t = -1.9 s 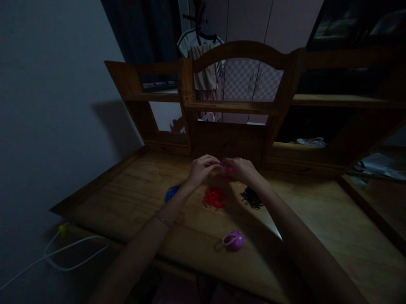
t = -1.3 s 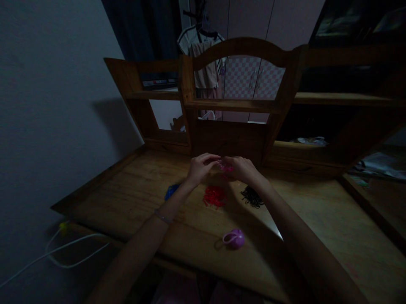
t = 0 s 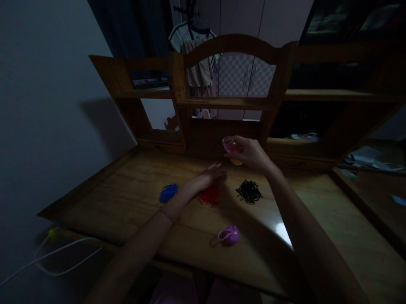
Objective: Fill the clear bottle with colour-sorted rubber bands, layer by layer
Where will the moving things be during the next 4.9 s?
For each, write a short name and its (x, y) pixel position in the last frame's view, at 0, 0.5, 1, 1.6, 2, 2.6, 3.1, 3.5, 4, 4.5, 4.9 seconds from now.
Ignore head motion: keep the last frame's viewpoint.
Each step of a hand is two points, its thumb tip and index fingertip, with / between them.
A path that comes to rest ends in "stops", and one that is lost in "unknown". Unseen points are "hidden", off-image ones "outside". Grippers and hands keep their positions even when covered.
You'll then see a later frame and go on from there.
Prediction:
clear plastic bottle: (232, 149) (237, 148) (237, 147) (236, 157) (233, 160) (233, 161) (232, 160) (232, 151) (231, 152) (233, 163) (189, 182)
bunch of pink rubber bands: hidden (222, 171) (221, 168) (218, 152) (227, 156) (226, 152) (228, 151) hidden hidden hidden hidden
left hand: (221, 178)/(226, 173) (222, 173)/(226, 170) (223, 175)/(224, 174) (220, 154)/(221, 153) (227, 157)/(227, 154) (225, 153)/(227, 147) (227, 143)/(231, 144) (202, 131)/(210, 131) (152, 196)/(159, 194) (159, 198)/(165, 187) (163, 201)/(173, 189)
right hand: (228, 156)/(228, 143) (232, 153)/(232, 140) (231, 154)/(233, 140) (236, 164)/(232, 153) (229, 165)/(227, 159) (229, 166)/(225, 156) (227, 162)/(226, 152) (228, 150)/(231, 143) (229, 146)/(231, 143) (228, 166)/(233, 155) (183, 182)/(188, 169)

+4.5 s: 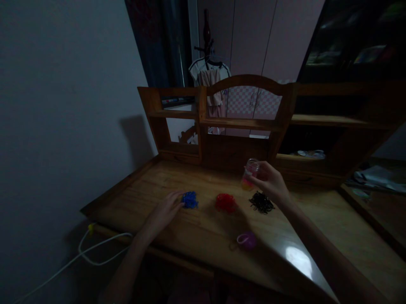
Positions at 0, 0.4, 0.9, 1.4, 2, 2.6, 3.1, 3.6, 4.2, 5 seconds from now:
clear plastic bottle: (250, 173) (215, 187) (203, 195) (205, 194) (205, 197) (202, 201) (201, 202) (202, 201) (203, 198) (211, 190)
bunch of blue rubber bands: (190, 200) (190, 200) (190, 200) (192, 196) (183, 193) (183, 189) (190, 192) (191, 193) (195, 193) hidden
right hand: (246, 176)/(249, 167) (211, 187)/(213, 177) (199, 198)/(200, 186) (200, 198)/(203, 187) (200, 199)/(203, 187) (197, 204)/(196, 189) (197, 207)/(195, 193) (195, 205)/(196, 192) (195, 202)/(197, 188) (207, 190)/(212, 183)

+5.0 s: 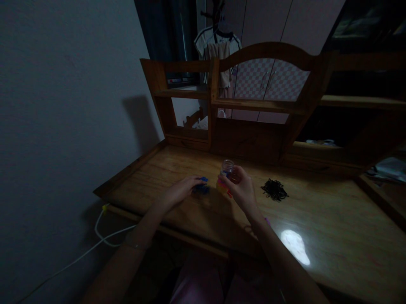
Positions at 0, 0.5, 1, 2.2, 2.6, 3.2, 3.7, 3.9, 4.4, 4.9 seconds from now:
clear plastic bottle: (225, 177) (224, 178) (222, 180) (214, 186) (213, 186) (212, 186) (218, 179) stops
bunch of blue rubber bands: (202, 183) (200, 183) (198, 180) (208, 178) (210, 180) hidden hidden hidden hidden hidden
left hand: (194, 188)/(208, 183) (198, 185)/(202, 184) (196, 178)/(198, 176) (208, 174)/(209, 178) (208, 174)/(211, 175) (206, 169)/(210, 174) (197, 207)/(202, 200) (198, 202)/(202, 203) (202, 186)/(206, 181) (206, 191)/(210, 190)
right hand: (221, 175)/(225, 169) (220, 176)/(224, 170) (216, 181)/(218, 174) (208, 190)/(208, 176) (208, 190)/(209, 177) (209, 190)/(209, 177) (215, 182)/(217, 173) stops

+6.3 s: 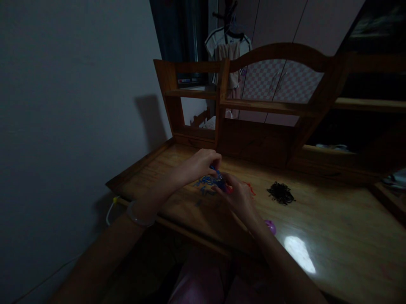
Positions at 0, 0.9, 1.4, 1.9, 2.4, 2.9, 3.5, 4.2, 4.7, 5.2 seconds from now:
clear plastic bottle: (220, 182) (221, 181) (228, 177) (230, 177) (230, 177) (230, 177) stops
bunch of blue rubber bands: (205, 182) (205, 182) (205, 182) (205, 182) (205, 182) (210, 181) (209, 181) (211, 184) (211, 186) (208, 166)
left hand: (217, 171)/(217, 170) (216, 165)/(221, 166) (200, 205)/(201, 203) (219, 204)/(220, 201) (212, 203)/(216, 199) (206, 184)/(204, 184) (215, 189)/(214, 182) unknown
right hand: (216, 187)/(217, 175) (217, 186)/(218, 174) (224, 178)/(228, 169) (227, 177)/(230, 167) (226, 176)/(230, 167) (226, 178)/(230, 167) (226, 177)/(229, 167) (224, 178)/(229, 168) (224, 179)/(228, 169) (222, 181)/(226, 170)

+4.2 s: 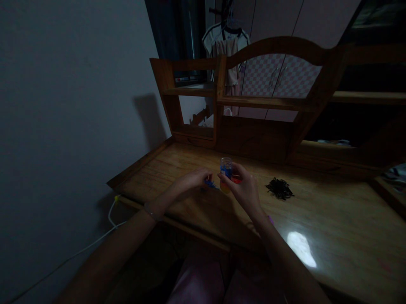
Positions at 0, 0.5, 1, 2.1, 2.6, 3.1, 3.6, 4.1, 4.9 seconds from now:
clear plastic bottle: (226, 175) (225, 175) (225, 175) (221, 179) (218, 181) (218, 178) (218, 178) (218, 179) (227, 173)
bunch of blue rubber bands: (209, 181) (210, 183) (205, 163) (217, 166) (214, 173) (216, 169) (216, 170) (217, 172) hidden
right hand: (222, 175)/(226, 165) (221, 175)/(225, 165) (220, 177)/(224, 167) (216, 182)/(218, 171) (214, 185)/(215, 172) (214, 184)/(216, 171) (214, 184)/(216, 172) (214, 184)/(216, 173) (223, 173)/(227, 165)

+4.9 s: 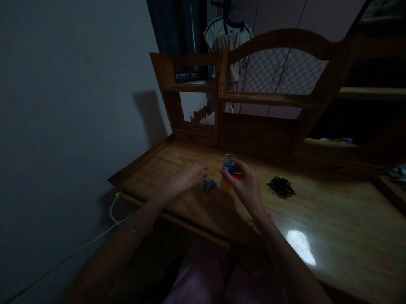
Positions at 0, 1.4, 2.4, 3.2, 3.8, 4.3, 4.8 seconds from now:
clear plastic bottle: (228, 171) (224, 173) (223, 176) (222, 175) (221, 174) (219, 175) (225, 172)
bunch of blue rubber bands: (209, 184) (199, 173) (218, 168) (220, 169) hidden hidden hidden
left hand: (207, 173)/(210, 171) (199, 170)/(202, 169) (212, 167)/(219, 170) (219, 164)/(221, 166) (220, 156)/(224, 155) (199, 182)/(199, 180) (204, 191)/(205, 184)
right hand: (224, 171)/(228, 162) (219, 176)/(223, 166) (218, 180)/(221, 168) (217, 180)/(220, 170) (216, 178)/(220, 169) (216, 180)/(219, 168) (222, 173)/(225, 165)

